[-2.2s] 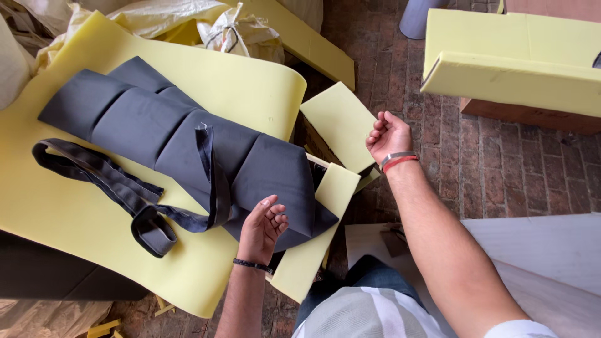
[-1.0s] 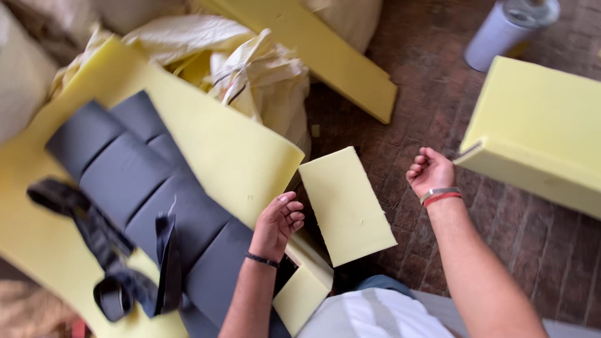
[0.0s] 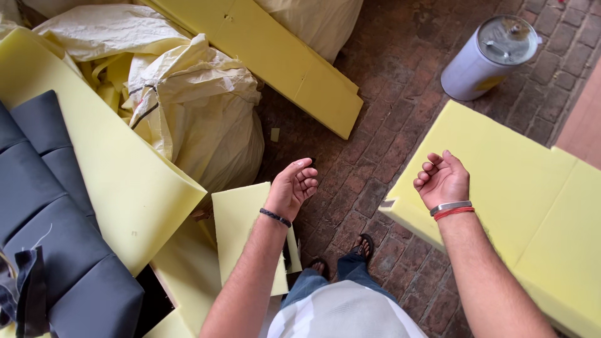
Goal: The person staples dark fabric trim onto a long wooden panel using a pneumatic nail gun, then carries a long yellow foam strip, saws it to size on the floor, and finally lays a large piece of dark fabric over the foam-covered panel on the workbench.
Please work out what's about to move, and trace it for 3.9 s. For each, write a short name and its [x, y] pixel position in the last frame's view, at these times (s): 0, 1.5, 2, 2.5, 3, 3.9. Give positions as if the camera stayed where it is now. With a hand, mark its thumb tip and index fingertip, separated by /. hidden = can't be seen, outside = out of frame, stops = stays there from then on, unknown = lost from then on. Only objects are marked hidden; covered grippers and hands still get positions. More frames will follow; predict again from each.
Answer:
long yellow foam-covered panel: [258, 47] outside outside outside outside [134, 112]
left hand: [300, 162]/[307, 161] [175, 14]/[164, 22] [193, 4]/[180, 11] outside/[193, 1] outside [159, 215]/[117, 266]
right hand: [446, 153]/[433, 160] [295, 21]/[294, 29] outside outside outside [184, 81]/[164, 81]

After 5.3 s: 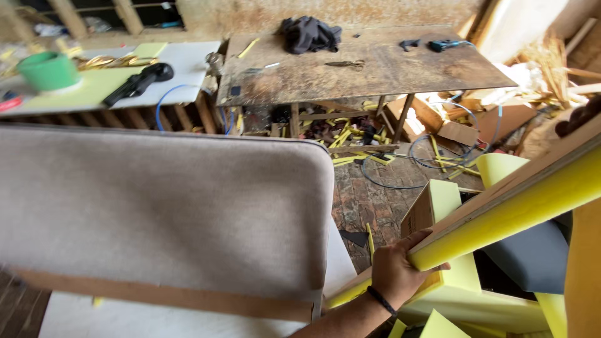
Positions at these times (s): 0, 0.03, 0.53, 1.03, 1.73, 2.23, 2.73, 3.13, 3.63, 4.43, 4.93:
long yellow foam-covered panel: [507, 212] [507, 208] [506, 139] [442, 109] [392, 114] [384, 109] [386, 105] [376, 103] stops
left hand: [449, 263]/[434, 233] [449, 255]/[436, 227] [447, 167]/[440, 151] [427, 112]/[422, 104] [381, 73]/[373, 83] [365, 84]/[358, 92] [358, 116]/[358, 109] [343, 117]/[340, 118] [293, 126]/[293, 128] [282, 121]/[283, 123] [272, 118]/[273, 121]

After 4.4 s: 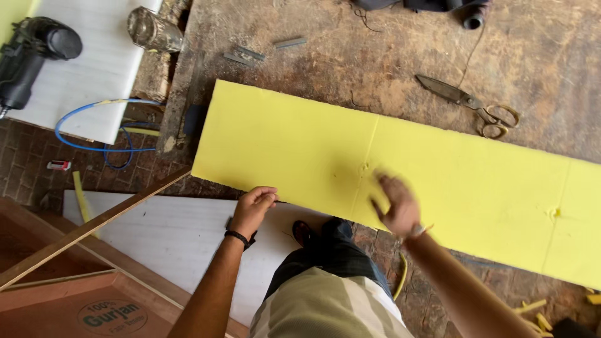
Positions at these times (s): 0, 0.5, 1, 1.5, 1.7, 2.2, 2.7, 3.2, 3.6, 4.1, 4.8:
long flat metal saw blade: [179, 111] [179, 111] [179, 111] [202, 116] [191, 118] [383, 238] outside outside outside outside outside
small dark sandpaper piece: [193, 120] [193, 120] [193, 120] [214, 143] [208, 145] [361, 217] [433, 277] [488, 306] [529, 294] stops
left hand: [271, 196]/[275, 192] [253, 190]/[258, 187] [204, 144]/[202, 139] [213, 155]/[208, 147] [206, 157]/[205, 151] [345, 249]/[354, 246] outside outside outside outside outside
right hand: [357, 202]/[365, 177] [318, 197]/[321, 160] [270, 180]/[277, 144] [255, 242]/[258, 240] [283, 236]/[287, 230] [312, 262]/[311, 257] outside outside outside outside outside

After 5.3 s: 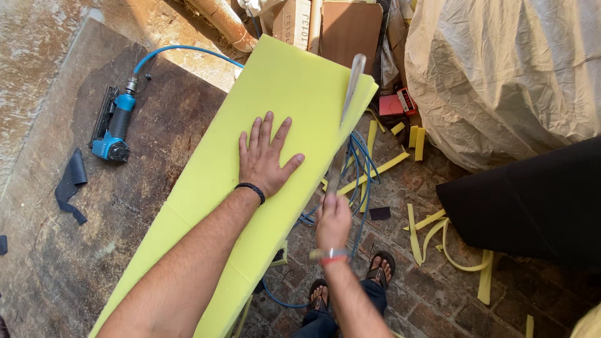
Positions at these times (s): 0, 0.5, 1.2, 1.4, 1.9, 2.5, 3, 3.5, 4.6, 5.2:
long flat metal saw blade: [344, 130] [307, 213] [301, 185] [280, 271] [269, 275] [248, 253] [235, 280] [225, 309] outside outside
left hand: [302, 158]/[287, 119] [298, 156]/[288, 120] [262, 256]/[257, 219] [266, 251]/[260, 214] [230, 299]/[225, 258] [221, 325]/[213, 284] [214, 324]/[210, 275] outside outside outside
right hand: [331, 199]/[323, 207] [299, 259]/[292, 266] [295, 263]/[289, 271] [272, 318]/[267, 325] [258, 332]/[253, 337] [244, 326]/[239, 331] outside outside outside outside

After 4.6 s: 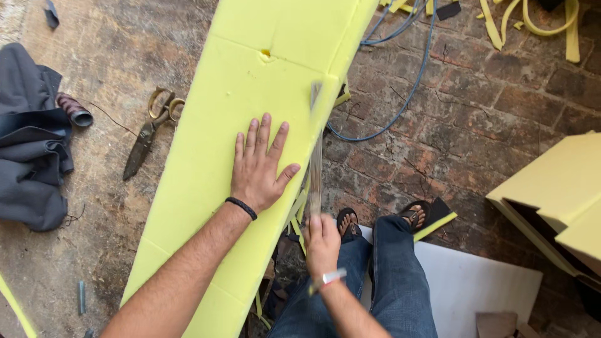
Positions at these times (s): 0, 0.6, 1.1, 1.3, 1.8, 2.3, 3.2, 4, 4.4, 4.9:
long flat metal saw blade: [316, 155] [301, 125] [283, 152] [277, 248] [270, 271] [266, 271] [245, 320] outside outside outside
left hand: [299, 165]/[284, 122] [273, 227]/[260, 188] [265, 232]/[250, 197] [267, 230]/[253, 194] [264, 226]/[241, 182] [232, 298]/[224, 253] outside/[210, 327] outside/[203, 335] outside/[201, 329] outside
right hand: [315, 210]/[309, 217] [309, 206]/[305, 217] [289, 233]/[287, 243] [277, 299]/[273, 303] [270, 317]/[267, 325] [266, 327]/[263, 335] outside outside outside outside

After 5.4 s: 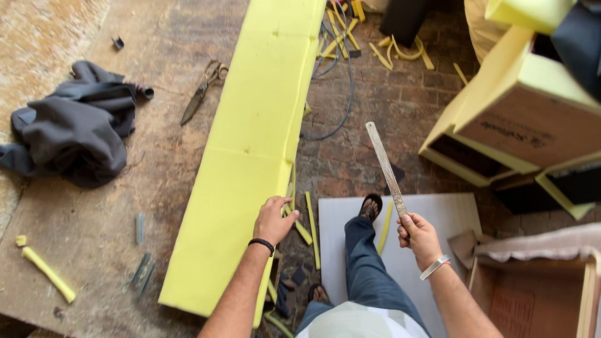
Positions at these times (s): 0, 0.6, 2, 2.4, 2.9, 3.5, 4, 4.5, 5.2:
long flat metal saw blade: [386, 169] [381, 66] outside outside outside outside outside outside outside
thin yellow foam offcut strip: [292, 155] [303, 73] [311, 19] [352, 23] outside stops
left hand: [296, 212]/[289, 200] [299, 133]/[292, 124] outside outside outside outside outside stops
right hand: [404, 216]/[399, 222] [405, 97]/[402, 105] outside outside outside outside outside outside outside

